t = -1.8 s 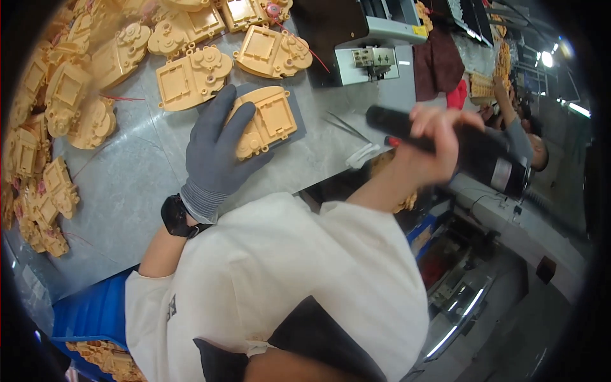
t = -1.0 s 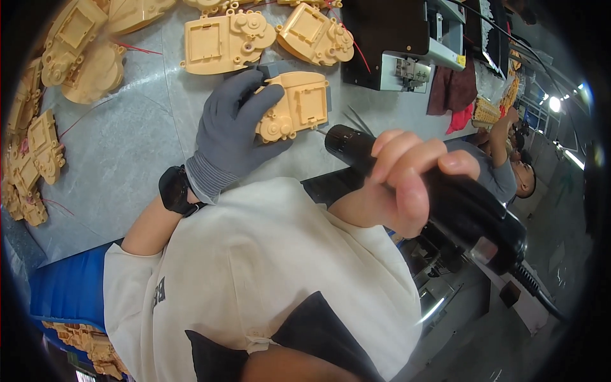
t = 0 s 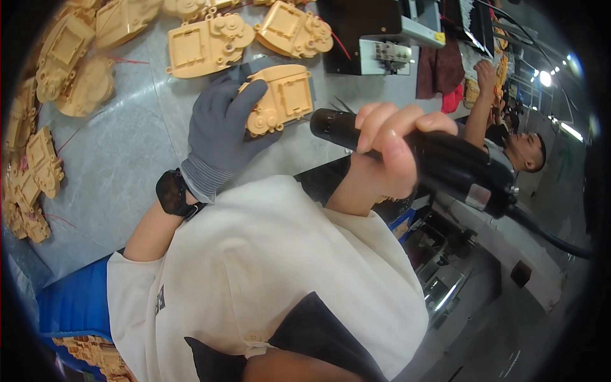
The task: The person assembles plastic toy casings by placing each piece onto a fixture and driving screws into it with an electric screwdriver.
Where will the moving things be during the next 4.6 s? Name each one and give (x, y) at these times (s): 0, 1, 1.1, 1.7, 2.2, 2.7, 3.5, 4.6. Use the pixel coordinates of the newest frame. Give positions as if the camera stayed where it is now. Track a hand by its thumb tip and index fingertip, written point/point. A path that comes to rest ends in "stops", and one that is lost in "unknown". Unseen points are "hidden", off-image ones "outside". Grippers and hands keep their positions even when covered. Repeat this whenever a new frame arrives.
black electric screwdriver: (418, 156) (403, 199) (401, 199) (366, 195) (441, 169) (455, 130) (406, 87) (392, 104)
right hand: (401, 151)/(432, 121) (355, 196)/(439, 164) (352, 196)/(438, 164) (306, 173)/(374, 155) (436, 154)/(477, 142) (453, 110)/(477, 106) (338, 39)/(419, 17) (378, 73)/(444, 42)

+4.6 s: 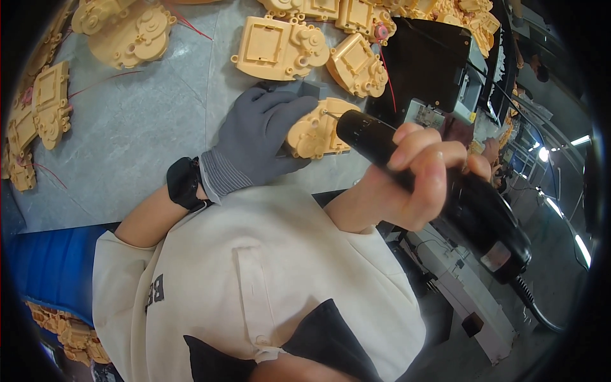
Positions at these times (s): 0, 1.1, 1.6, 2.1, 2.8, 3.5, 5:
black electric screwdriver: (439, 186) (437, 202) (432, 189) (434, 259) (450, 334) (441, 323) (434, 269)
tan plastic toy casing: (323, 129) (248, 131) hidden hidden hidden hidden hidden
tan plastic toy casing: (281, 49) (281, 49) (281, 49) (225, 49) (241, 142) stops
left hand: (302, 155)/(312, 99) (206, 162)/(183, 104) unknown
right hand: (442, 164)/(489, 154) (447, 199)/(464, 186) (431, 185)/(453, 168) (409, 278)/(445, 260) (424, 351)/(410, 347) (436, 356)/(409, 357) (408, 292)/(429, 286)

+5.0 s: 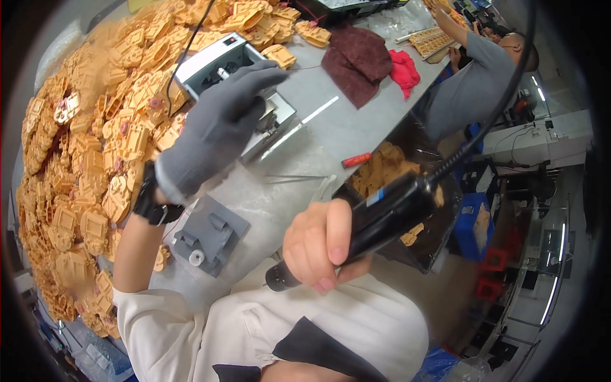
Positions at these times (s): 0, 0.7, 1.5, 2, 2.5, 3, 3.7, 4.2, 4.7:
black electric screwdriver: (353, 232) (273, 223) (255, 205) (270, 194) (359, 100) (299, 165) (183, 232) (188, 233) (259, 215)
tan plastic toy casing: (158, 257) (142, 242) (167, 210) (184, 218) (184, 218) (194, 214) stops
gray plastic fixture plate: (209, 236) (209, 236) (174, 211) (179, 217) stops
left hand: (265, 111)/(283, 79) (172, 253)/(143, 245) (186, 232)/(162, 206) (198, 239)/(157, 211) (211, 238)/(186, 205) (209, 232)/(175, 206) (213, 235)/(180, 205) (212, 236)/(170, 201) (216, 235)/(178, 201)
right hand: (340, 285)/(343, 263) (269, 263)/(263, 221) (240, 203)/(257, 159) (259, 194)/(272, 148) (341, 75)/(364, 47) (281, 154)/(295, 107) (188, 240)/(174, 214) (190, 242)/(181, 224) (257, 215)/(260, 158)

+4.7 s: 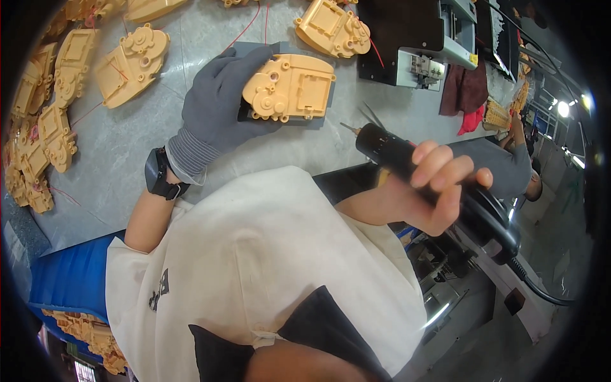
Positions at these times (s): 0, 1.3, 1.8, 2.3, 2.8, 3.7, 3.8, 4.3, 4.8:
black electric screwdriver: (439, 189) (498, 120) (434, 198) (406, 202) (443, 197) (471, 147) (469, 130) (441, 91) (452, 89)
tan plastic toy casing: (289, 88) (313, 93) (313, 92) (312, 93) (312, 91) (313, 95) (313, 95) (307, 94) (314, 94)
left hand: (270, 121)/(267, 50) (281, 129)/(292, 74) (288, 124)/(300, 70) (286, 130)/(297, 73) (287, 126)/(295, 71) (287, 125)/(292, 69) (286, 127)/(291, 69) (287, 126)/(293, 70) (294, 141)/(296, 68)
right hand: (451, 197)/(494, 171) (494, 103)/(506, 103) (406, 200)/(478, 181) (349, 172)/(415, 163) (422, 183)/(477, 170) (432, 104)/(495, 73) (420, 79)/(484, 51) (395, 48)/(449, 10) (417, 63)/(458, 50)

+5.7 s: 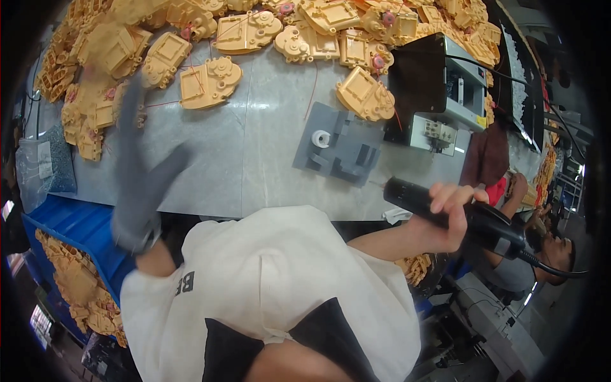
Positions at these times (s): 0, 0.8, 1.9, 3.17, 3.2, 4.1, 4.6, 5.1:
black electric screwdriver: (455, 216) (435, 200) (416, 178) (502, 160) (501, 164) (429, 192) (425, 188) (405, 192)
tan plastic toy casing: (209, 83) (259, 111) (315, 131) (308, 137) (308, 137) (322, 137) (322, 134) (319, 133)
left hand: (166, 150)/(130, 119) (266, 131)/(267, 99) (295, 160)/(332, 120) (306, 161)/(311, 115) (304, 161)/(309, 117) (306, 161)/(309, 114) (310, 168)/(313, 119) (301, 172)/(306, 156)
right hand: (461, 212)/(485, 186) (423, 183)/(449, 175) (391, 154)/(425, 149) (503, 141)/(519, 148) (500, 138)/(515, 145) (385, 171)/(435, 153) (405, 175)/(452, 160) (400, 193)/(452, 161)

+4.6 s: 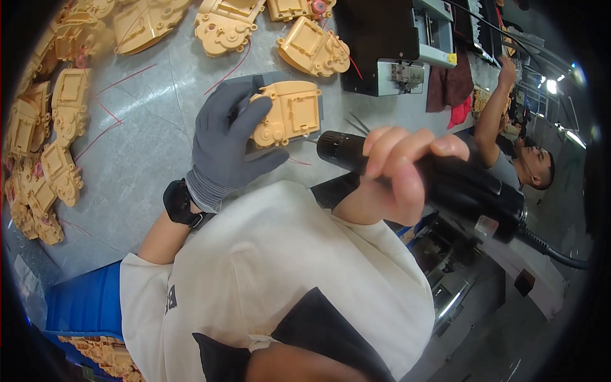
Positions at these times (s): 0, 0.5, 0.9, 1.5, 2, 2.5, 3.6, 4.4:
black electric screwdriver: (425, 177) (406, 188) (406, 185) (404, 196) (413, 126) (397, 97) (491, 121) (396, 201)
left hand: (278, 150)/(269, 100) (270, 158)/(272, 142) (271, 157)/(272, 144) (281, 158)/(275, 123) (277, 143)/(260, 88) (278, 143)/(260, 86) (271, 151)/(278, 103) (272, 144)/(277, 89)
right hand: (401, 163)/(450, 142) (401, 190)/(455, 150) (406, 192)/(458, 151) (391, 194)/(455, 153) (381, 87)/(438, 51) (303, 57)/(379, 25) (483, 89)/(502, 92) (342, 182)/(407, 162)

